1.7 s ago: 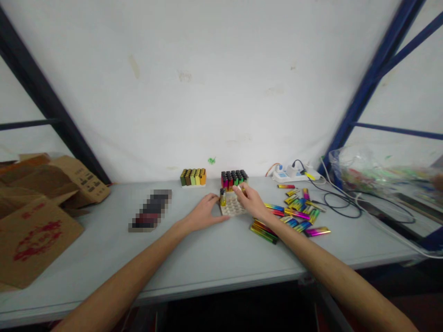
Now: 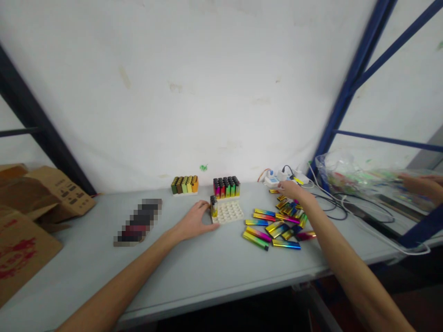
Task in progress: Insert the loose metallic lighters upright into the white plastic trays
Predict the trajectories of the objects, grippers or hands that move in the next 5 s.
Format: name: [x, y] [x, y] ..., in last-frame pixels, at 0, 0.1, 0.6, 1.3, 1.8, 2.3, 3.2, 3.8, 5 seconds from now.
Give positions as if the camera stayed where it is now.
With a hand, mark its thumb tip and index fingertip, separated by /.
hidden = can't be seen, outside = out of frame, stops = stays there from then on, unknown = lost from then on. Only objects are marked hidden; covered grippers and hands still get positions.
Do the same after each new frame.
red and gold lighter: [276, 191] [277, 190] [255, 188] [230, 197] [232, 201] [223, 201] [217, 209] stops
silver and gold lighter: [282, 198] [282, 198] [282, 198] [282, 198] [282, 198] [282, 198] [282, 198] [284, 197] [239, 195]
right hand: [279, 190]/[276, 190] [280, 190]/[276, 190] [258, 189]/[256, 187] [228, 190]/[230, 197] [225, 200]/[232, 207] [221, 197]/[224, 204] [213, 214]/[220, 212] [279, 188]/[284, 189] [233, 191]/[238, 198]

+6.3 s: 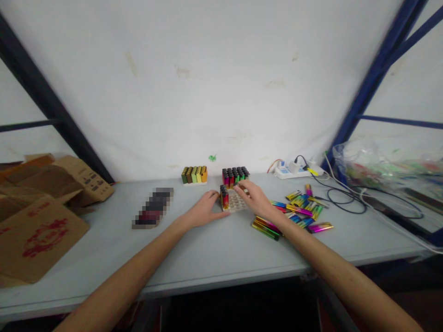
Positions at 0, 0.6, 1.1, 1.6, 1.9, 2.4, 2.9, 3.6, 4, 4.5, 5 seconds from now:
silver and gold lighter: [242, 192] [225, 202] [227, 206] stops
pink and gold lighter: [309, 190] [309, 190] [309, 190] [296, 178] [291, 174] [255, 184] [248, 187] [247, 186] [254, 186] [245, 188] [235, 195]
right hand: [235, 187]/[237, 192] [227, 204]/[232, 207] [249, 182]/[254, 187] unknown

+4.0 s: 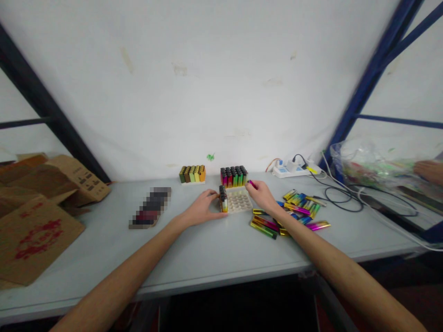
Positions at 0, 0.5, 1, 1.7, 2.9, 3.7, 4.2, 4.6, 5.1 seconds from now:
pink and gold lighter: [253, 185] [243, 188] [234, 195] [232, 193] [229, 191] [229, 191] [229, 191] [229, 191] hidden
blue and gold lighter: [274, 202] [274, 202] [274, 202] [274, 202] [262, 179] [250, 186] [250, 186] [239, 193] [231, 194]
right hand: [246, 184]/[251, 192] [238, 185]/[241, 191] [234, 193]/[239, 198] [233, 199]/[234, 199] [258, 176]/[256, 178] [241, 182]/[250, 194] [242, 182]/[247, 192] [234, 190]/[241, 195] [231, 197]/[233, 198]

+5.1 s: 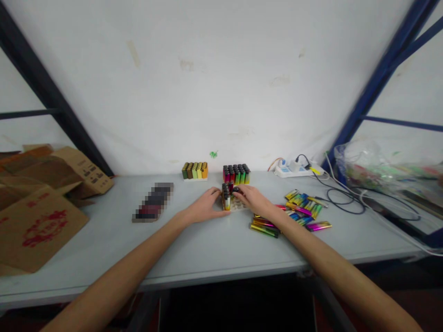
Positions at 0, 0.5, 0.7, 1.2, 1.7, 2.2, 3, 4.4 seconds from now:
red and gold lighter: [273, 207] [273, 207] [273, 207] [259, 180] [253, 184] [254, 185] [244, 191] [233, 195]
right hand: [233, 194]/[235, 196] [248, 192]/[249, 195] [269, 199]/[270, 198] [259, 181]/[257, 182] [249, 177]/[249, 184] [243, 180]/[253, 191] [239, 185]/[242, 190] [278, 194]/[279, 194]

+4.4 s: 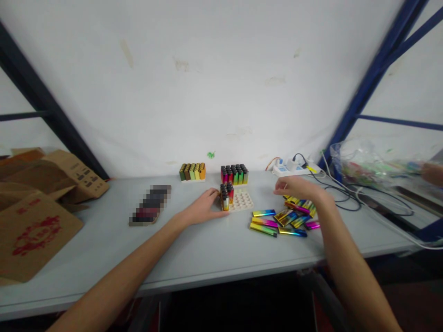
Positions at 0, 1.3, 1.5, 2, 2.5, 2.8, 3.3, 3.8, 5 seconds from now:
magenta and gold lighter: [298, 207] [245, 182] [243, 185] [248, 186] [238, 191] [232, 198] stops
magenta and gold lighter: [265, 221] [265, 221] [265, 221] [265, 221] [265, 221] [265, 221] [265, 221] [261, 210] [243, 182]
blue and gold lighter: [264, 213] [264, 213] [264, 213] [264, 213] [264, 213] [264, 213] [264, 213] [260, 206] [263, 199]
right hand: [276, 193]/[277, 193] [241, 178]/[241, 186] [237, 180]/[243, 190] [239, 182]/[246, 194] [232, 188]/[239, 195] [231, 199]/[235, 201] [246, 201]/[249, 202] [259, 212]/[256, 211] [240, 179]/[240, 187]

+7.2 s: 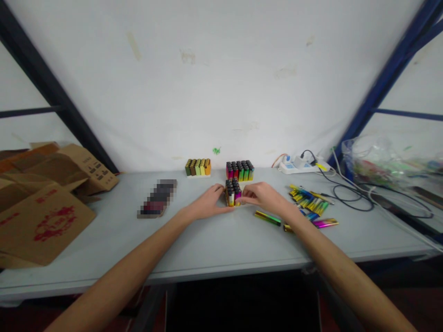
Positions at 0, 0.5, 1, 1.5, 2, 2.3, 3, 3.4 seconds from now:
green and gold lighter: [268, 219] [267, 214] [253, 175] [248, 181] [255, 185] [254, 182] [240, 188] [239, 189]
left hand: [234, 209]/[231, 194] [234, 209]/[231, 194] [228, 212]/[228, 195] [226, 213]/[229, 195] [231, 214]/[230, 191] stops
right hand: [237, 199]/[245, 201] [264, 218]/[267, 214] [248, 171]/[258, 178] [243, 177]/[249, 183] [253, 178]/[257, 189] [254, 171]/[250, 186] [241, 189]/[239, 185] [246, 187]/[243, 183]

